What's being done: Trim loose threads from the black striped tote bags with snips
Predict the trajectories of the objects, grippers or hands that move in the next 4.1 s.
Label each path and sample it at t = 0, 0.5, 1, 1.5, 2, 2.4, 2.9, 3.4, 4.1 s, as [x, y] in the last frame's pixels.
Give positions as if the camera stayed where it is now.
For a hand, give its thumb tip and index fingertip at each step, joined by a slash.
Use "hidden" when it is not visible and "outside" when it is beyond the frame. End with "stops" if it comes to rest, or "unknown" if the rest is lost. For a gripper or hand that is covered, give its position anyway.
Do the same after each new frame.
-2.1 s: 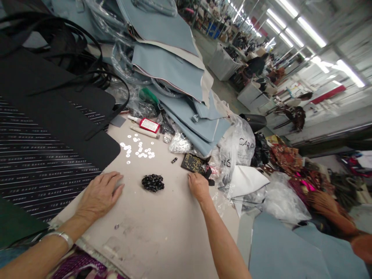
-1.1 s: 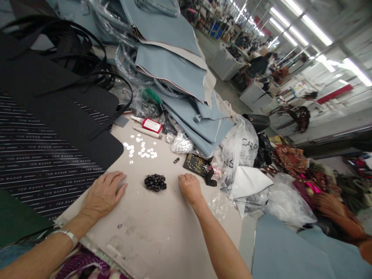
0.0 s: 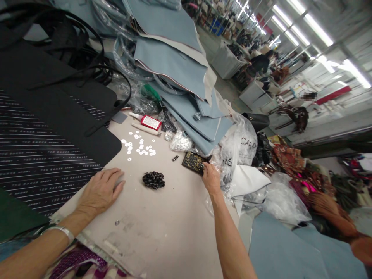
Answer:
left hand: [122, 181]/[124, 173] [123, 181]/[124, 173] [123, 181]/[124, 173] [122, 181]/[123, 173] [123, 181]/[123, 173] [122, 181]/[124, 175] [125, 180]/[127, 176] [124, 177]/[129, 179] [158, 166]/[158, 166]
right hand: [207, 168]/[204, 163] [202, 182]/[201, 181] [203, 175]/[203, 177] [183, 185]/[182, 183] [177, 191]/[176, 193] [178, 188]/[177, 190] [176, 193]/[176, 194] [193, 175]/[192, 175] [202, 209]/[200, 209]

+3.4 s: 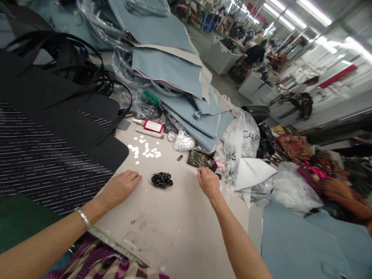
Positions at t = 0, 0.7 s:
left hand: [135, 179]/[140, 181] [165, 166]/[165, 166]
right hand: [198, 171]/[198, 172] [211, 203]/[210, 203]

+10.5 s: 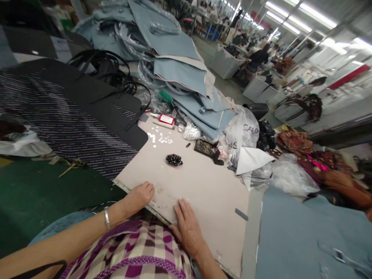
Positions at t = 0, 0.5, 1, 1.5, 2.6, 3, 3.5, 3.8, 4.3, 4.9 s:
beige work mat: [186, 184] [186, 184] [189, 183] [184, 174] [176, 180] [184, 181] stops
left hand: [149, 194]/[150, 195] [151, 185]/[153, 187] [154, 160]/[158, 153] [115, 227]/[122, 221] [158, 214]/[164, 213] [172, 200]/[177, 204] [171, 202]/[175, 205] [172, 201]/[177, 203] [172, 200]/[176, 205] [170, 203]/[174, 207]
right hand: [176, 225]/[175, 208] [175, 224]/[172, 215] [180, 219]/[175, 218] [179, 221]/[183, 219] [174, 227]/[180, 221] [185, 248]/[188, 228] [193, 241]/[195, 226] [196, 240]/[202, 224] [198, 234]/[201, 228] [193, 266]/[195, 255]

